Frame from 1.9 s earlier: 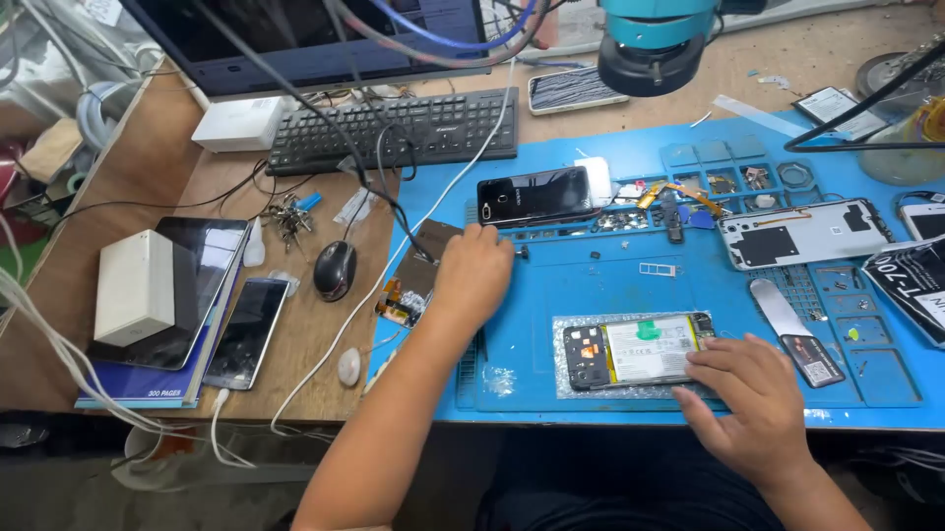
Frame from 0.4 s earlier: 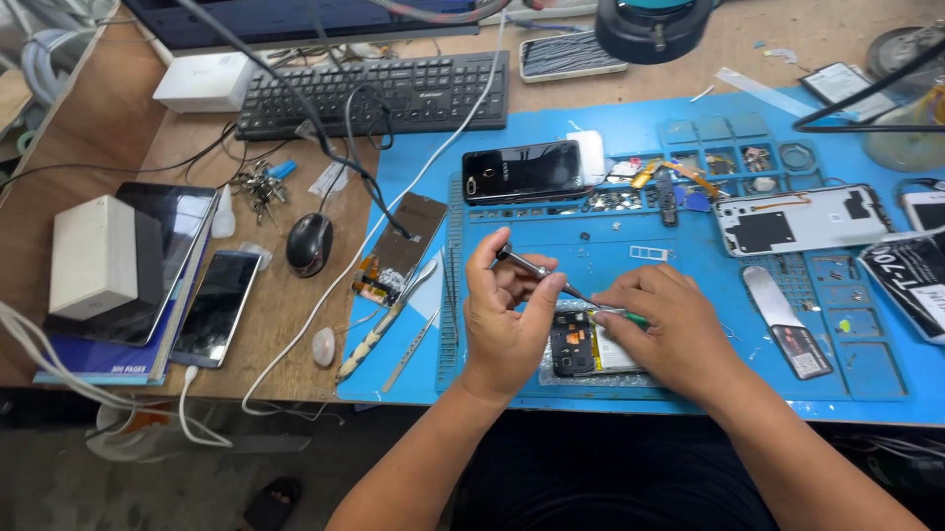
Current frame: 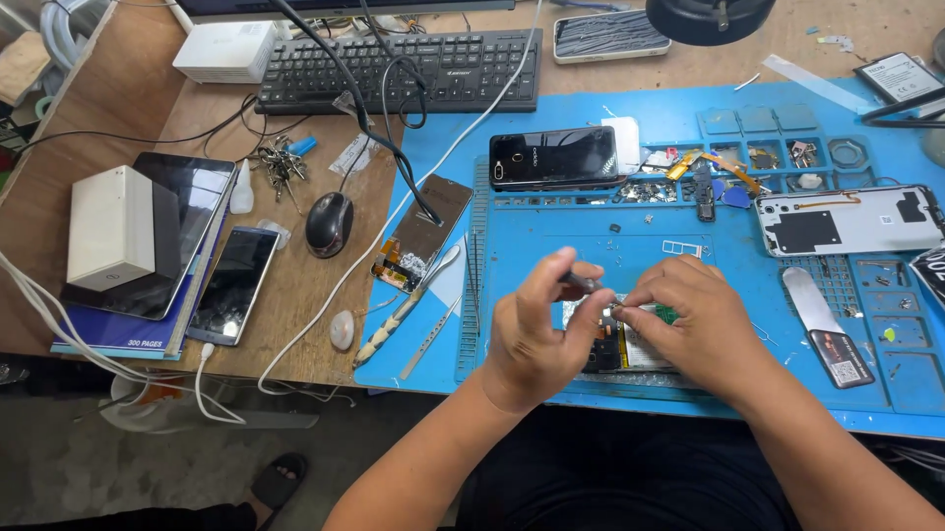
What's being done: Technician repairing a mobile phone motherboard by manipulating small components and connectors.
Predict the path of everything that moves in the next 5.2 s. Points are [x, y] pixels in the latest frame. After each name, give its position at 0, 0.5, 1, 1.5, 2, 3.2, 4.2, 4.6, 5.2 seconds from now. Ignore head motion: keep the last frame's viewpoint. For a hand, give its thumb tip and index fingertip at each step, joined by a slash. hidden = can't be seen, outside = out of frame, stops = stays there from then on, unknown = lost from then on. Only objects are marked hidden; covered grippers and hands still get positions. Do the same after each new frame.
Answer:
small precision screwdriver: [588, 286] [597, 276] hidden hidden hidden [605, 231] [606, 303] hidden hidden
left hand: [607, 295]/[565, 250] [610, 283]/[597, 242] [650, 278]/[658, 240] [634, 262]/[666, 230] [629, 271]/[666, 237] [615, 236]/[603, 181] [619, 310]/[615, 258] [616, 323]/[645, 274] [630, 306]/[674, 276]
right hand: [621, 307]/[626, 306] [610, 364]/[610, 328] [639, 302]/[638, 268] [618, 287]/[619, 275] [618, 301]/[612, 296] [653, 319]/[654, 312] [632, 358]/[636, 330] [638, 350]/[631, 293] [611, 329]/[620, 310]

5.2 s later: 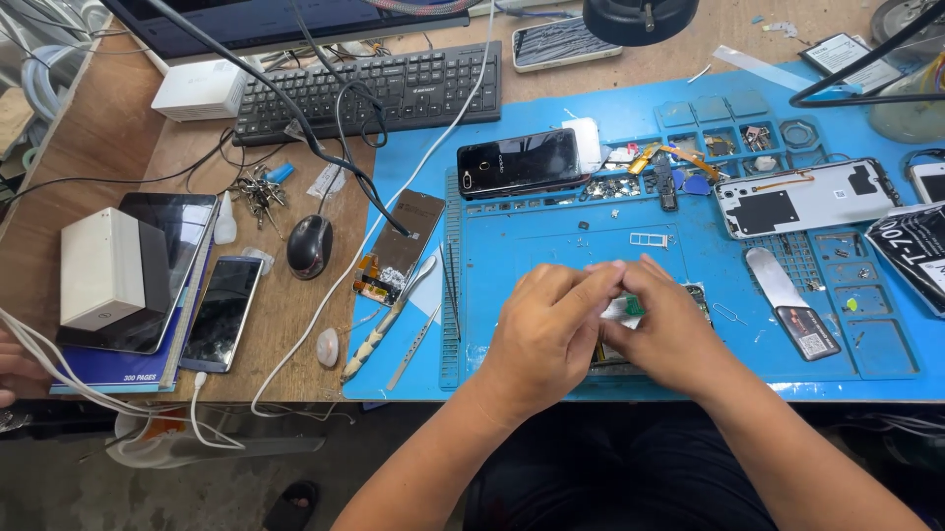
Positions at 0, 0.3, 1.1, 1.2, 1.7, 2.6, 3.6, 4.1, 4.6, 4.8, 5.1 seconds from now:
small precision screwdriver: hidden hidden hidden [559, 249] [574, 235] [595, 319] hidden hidden [617, 334] [604, 332] [602, 330]
left hand: [587, 300]/[621, 268] [602, 302]/[633, 266] [593, 293]/[597, 240] [570, 252]/[552, 200] [578, 234]/[556, 181] [599, 326]/[605, 276] [616, 337]/[641, 306] [612, 339]/[642, 299] [617, 338]/[629, 297] [610, 343]/[612, 299] [603, 345]/[607, 298]
right hand: [580, 324]/[587, 305] [588, 320]/[575, 296] [608, 364]/[592, 346] [605, 368]/[589, 340] [633, 330]/[629, 314] [618, 352]/[614, 343] [601, 350]/[602, 331] [598, 355]/[610, 336] [605, 366]/[602, 332] [605, 368]/[595, 329] [605, 369]/[594, 327]

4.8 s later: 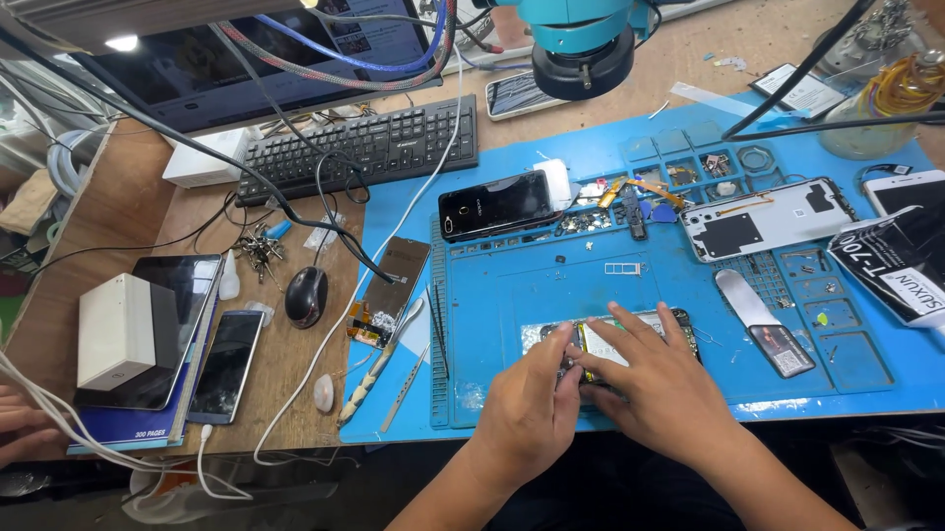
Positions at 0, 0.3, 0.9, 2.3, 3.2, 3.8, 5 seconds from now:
small precision screwdriver: [569, 361] [568, 359] [509, 254] [550, 349] [543, 372] [557, 386] hidden
left hand: [579, 370]/[568, 330] [572, 373]/[567, 329] [521, 253]/[487, 211] [560, 359]/[532, 324] [559, 389]/[523, 359] [572, 393]/[538, 365] [561, 376]/[571, 341]
right hand: [586, 394]/[572, 357] [586, 395]/[572, 355] [582, 392]/[572, 354] [596, 388]/[585, 373] [581, 408]/[585, 387] [590, 395]/[598, 392] [576, 386]/[554, 359]

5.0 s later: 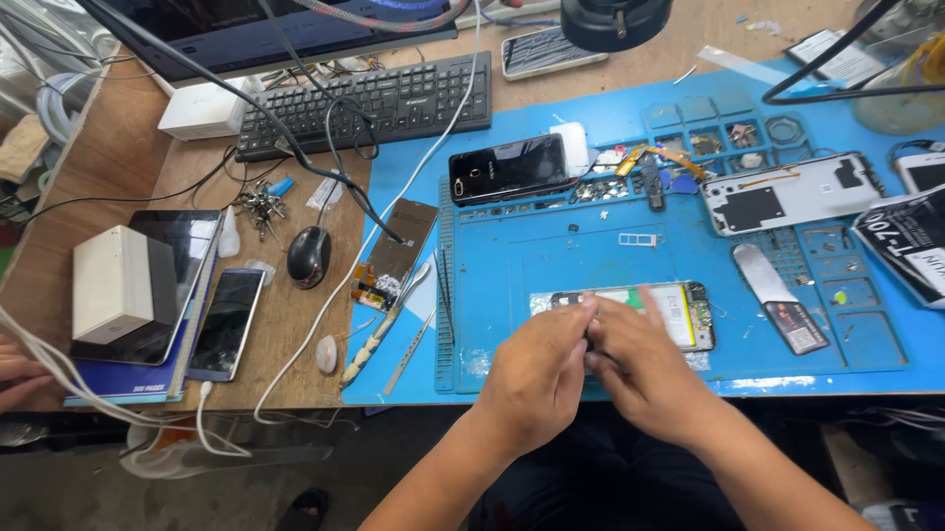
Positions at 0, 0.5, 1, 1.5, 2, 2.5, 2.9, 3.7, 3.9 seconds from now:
small precision screwdriver: hidden hidden hidden hidden hidden [554, 216] [550, 273] [524, 275] [520, 271]
left hand: [577, 344]/[590, 308] [592, 337]/[585, 306] [571, 345]/[575, 295] [571, 335]/[572, 301] [579, 334]/[576, 296] [567, 223]/[551, 178] [572, 281]/[541, 229] [537, 281]/[515, 239] [534, 275]/[512, 231]
right hand: [588, 357]/[565, 328] [586, 365]/[565, 315] [592, 361]/[581, 324] [591, 357]/[572, 332] [589, 357]/[576, 329] [583, 357]/[580, 327] [605, 335]/[609, 309] [587, 352]/[592, 336] [591, 351]/[590, 337]

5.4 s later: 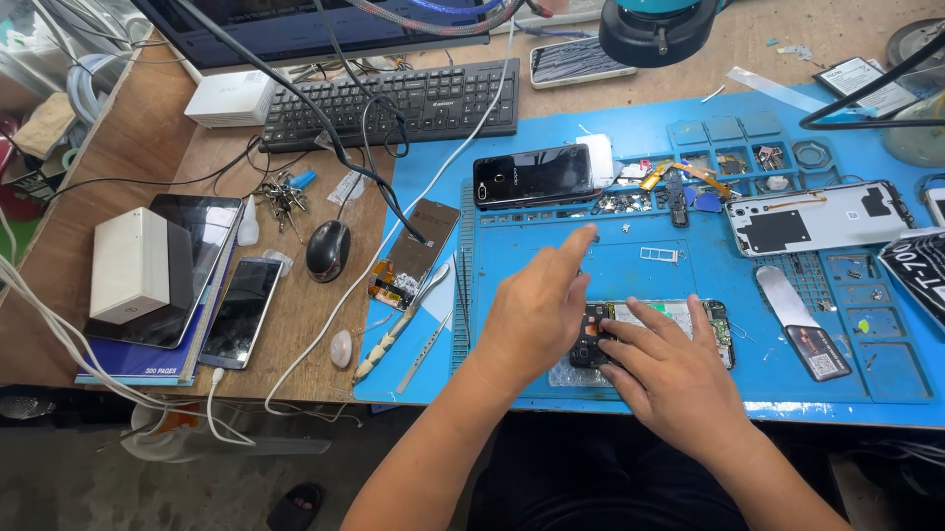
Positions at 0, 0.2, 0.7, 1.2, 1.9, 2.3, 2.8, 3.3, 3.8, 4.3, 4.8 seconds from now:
small precision screwdriver: hidden hidden [573, 254] [566, 235] [541, 271] [547, 288] [553, 300] hidden hidden hidden [551, 250]
left hand: [583, 280]/[590, 231] [582, 284]/[589, 233] [583, 268]/[582, 204] [575, 236]/[552, 183] [556, 276]/[529, 221] [562, 296]/[540, 242] [562, 302]/[555, 250] [584, 306]/[582, 260] [572, 312]/[581, 267] [593, 314]/[591, 263] [562, 253]/[538, 204]
right hand: [604, 370]/[600, 345] [606, 371]/[602, 345] [605, 370]/[603, 348] [615, 363]/[609, 340] [596, 308]/[595, 300] [593, 330]/[592, 309] [596, 335]/[592, 329] [590, 318]/[579, 268] [572, 333]/[582, 309] [603, 374]/[600, 333] [604, 372]/[598, 342]

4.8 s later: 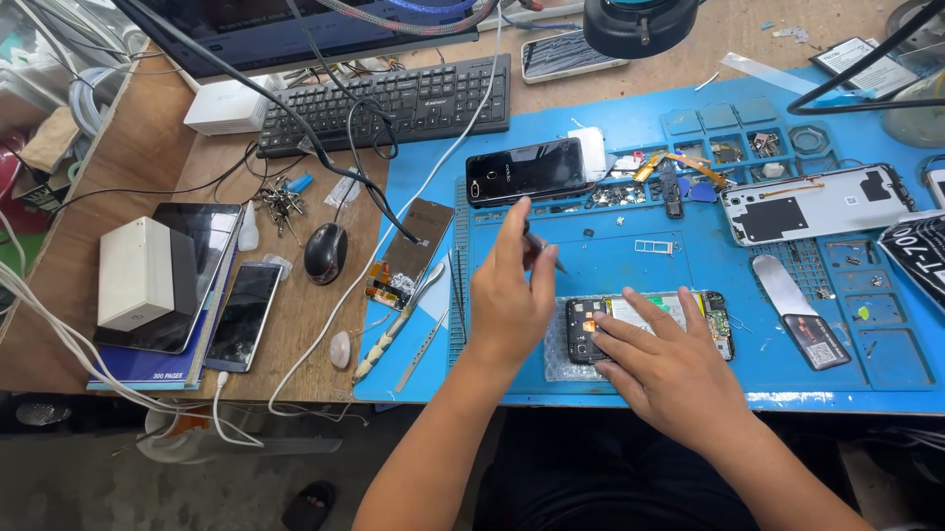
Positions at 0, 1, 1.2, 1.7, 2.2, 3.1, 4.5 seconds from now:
small precision screwdriver: [540, 248] [598, 320] [570, 313] hidden hidden hidden [559, 217]
left hand: [551, 251]/[525, 202] [606, 329]/[588, 277] [577, 319]/[566, 271] [575, 331]/[600, 287] [593, 322]/[589, 288] [604, 334]/[601, 286] [570, 222]/[541, 177]
right hand: [598, 369]/[592, 338] [620, 351]/[628, 349] [611, 365]/[615, 346] [613, 365]/[614, 348] [607, 365]/[616, 354] [608, 366]/[611, 351] [607, 367]/[613, 346]

